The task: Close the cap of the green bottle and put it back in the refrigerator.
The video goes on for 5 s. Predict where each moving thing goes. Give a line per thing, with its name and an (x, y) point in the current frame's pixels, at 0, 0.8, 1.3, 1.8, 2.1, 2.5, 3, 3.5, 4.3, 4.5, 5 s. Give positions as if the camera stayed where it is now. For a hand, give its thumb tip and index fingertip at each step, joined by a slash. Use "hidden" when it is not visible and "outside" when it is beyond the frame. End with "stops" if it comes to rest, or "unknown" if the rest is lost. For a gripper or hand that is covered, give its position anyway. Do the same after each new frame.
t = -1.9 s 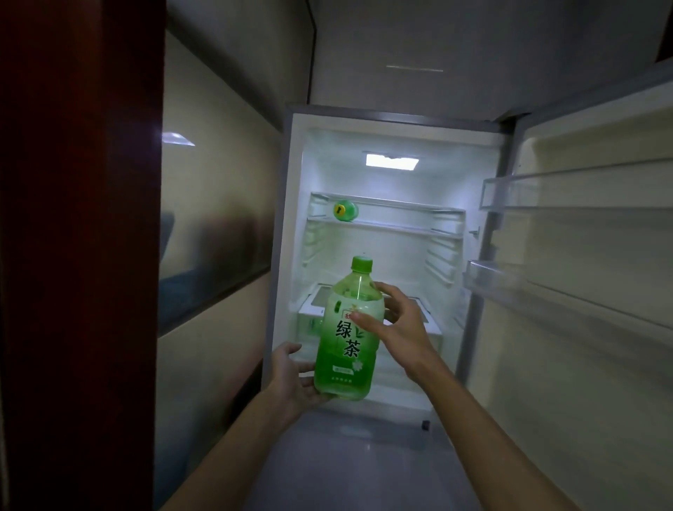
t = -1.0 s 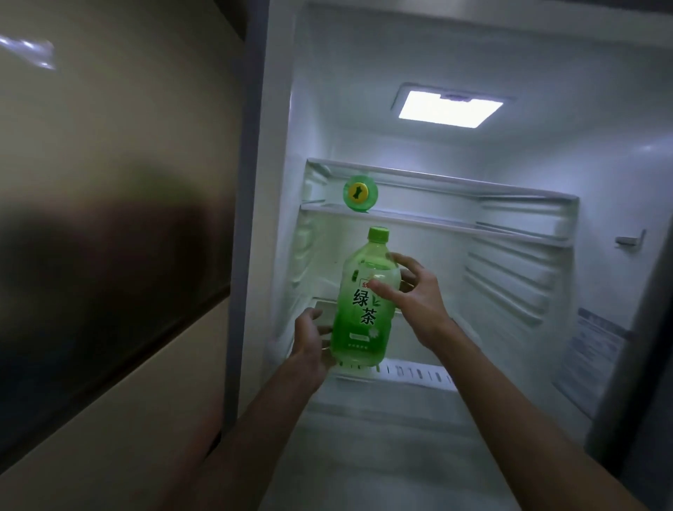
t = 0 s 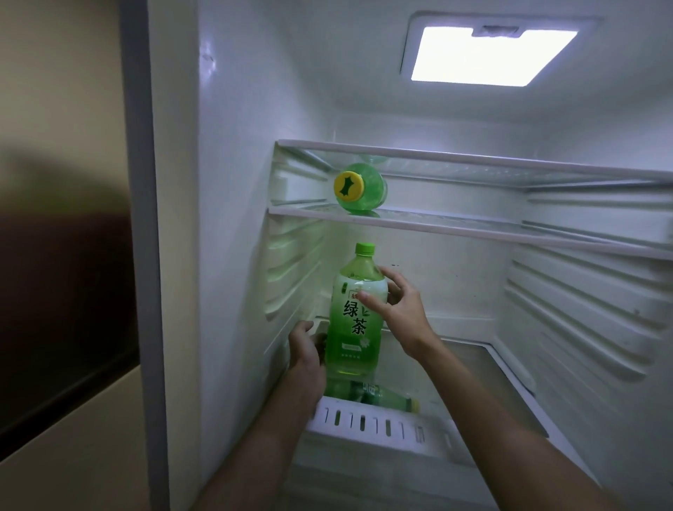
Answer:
left hand: (312, 322)/(338, 335) (349, 330)/(333, 300) (357, 422)/(339, 383) outside unknown
right hand: (357, 298)/(373, 270) (392, 311)/(406, 282) (419, 420)/(421, 366) outside unknown

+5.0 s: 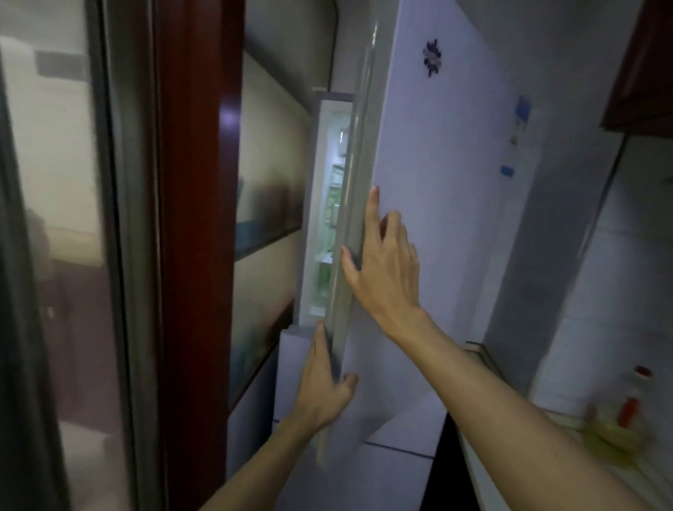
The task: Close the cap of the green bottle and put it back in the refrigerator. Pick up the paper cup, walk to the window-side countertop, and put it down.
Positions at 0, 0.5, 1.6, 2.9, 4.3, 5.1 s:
white upper refrigerator door: (426, 221) (377, 216) (369, 213) (389, 209) (389, 209) hidden
left hand: (357, 369)/(322, 317) (305, 304)/(290, 287) (297, 265)/(288, 265) (312, 281)/(300, 277) outside unknown
right hand: (345, 249)/(378, 191) (286, 225)/(306, 180) (298, 212)/(305, 188) (336, 264)/(344, 260) unknown

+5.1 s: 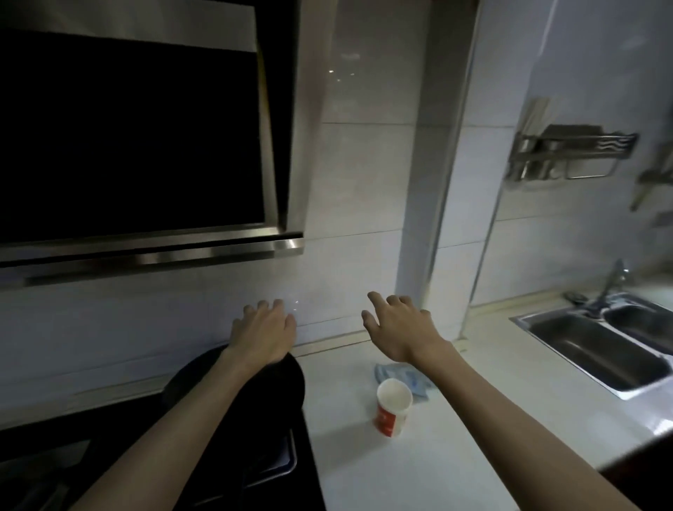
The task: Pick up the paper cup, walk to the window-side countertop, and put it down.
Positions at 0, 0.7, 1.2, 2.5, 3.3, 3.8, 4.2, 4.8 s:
red and white paper cup: (393, 407) (393, 407) (393, 407) (387, 382) (482, 328) (622, 328) outside outside
left hand: (286, 313)/(278, 321) (363, 335)/(352, 337) (374, 380)/(357, 377) (367, 384)/(381, 398) (462, 332)/(474, 346) (592, 326)/(601, 346) outside outside
right hand: (366, 310)/(373, 299) (409, 336)/(411, 331) (391, 374)/(393, 353) (381, 396)/(389, 354) (475, 341)/(496, 303) (613, 334)/(647, 299) outside outside

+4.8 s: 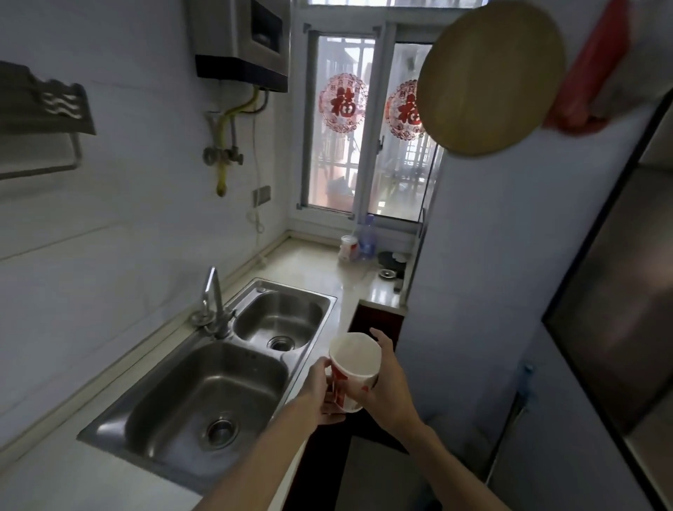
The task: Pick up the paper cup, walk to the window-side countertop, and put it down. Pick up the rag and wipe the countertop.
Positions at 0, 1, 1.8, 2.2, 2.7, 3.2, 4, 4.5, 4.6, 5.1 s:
red and white paper cup: (354, 368) (392, 273) (363, 250) (355, 255) (353, 262) (352, 264) (353, 258) stops
left hand: (334, 359)/(349, 386) (376, 274)/(386, 284) (351, 257)/(358, 265) (345, 260)/(352, 261) (344, 267)/(350, 271) (342, 272)/(348, 273) (333, 244)/(329, 253) (318, 220)/(306, 221) (315, 218)/(303, 219) (282, 219)/(268, 224)
right hand: (334, 382)/(365, 330) (381, 279)/(399, 256) (355, 256)/(366, 241) (348, 263)/(358, 250) (347, 268)/(356, 256) (346, 270)/(356, 258) (343, 246)/(348, 234) (331, 223)/(330, 219) (329, 222)/(328, 219) (298, 216)/(294, 216)

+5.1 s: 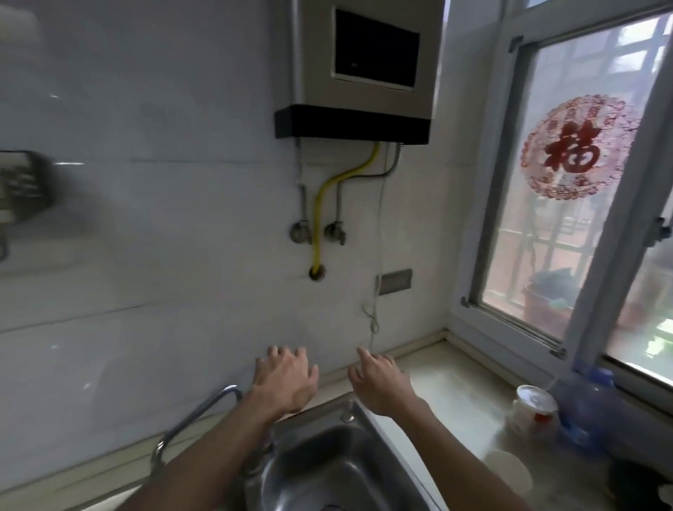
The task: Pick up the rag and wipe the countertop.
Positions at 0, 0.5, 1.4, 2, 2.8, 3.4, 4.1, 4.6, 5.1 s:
left hand: (314, 362)/(298, 358) (64, 419)/(47, 420) unknown
right hand: (352, 363)/(358, 354) (129, 411)/(152, 391) unknown

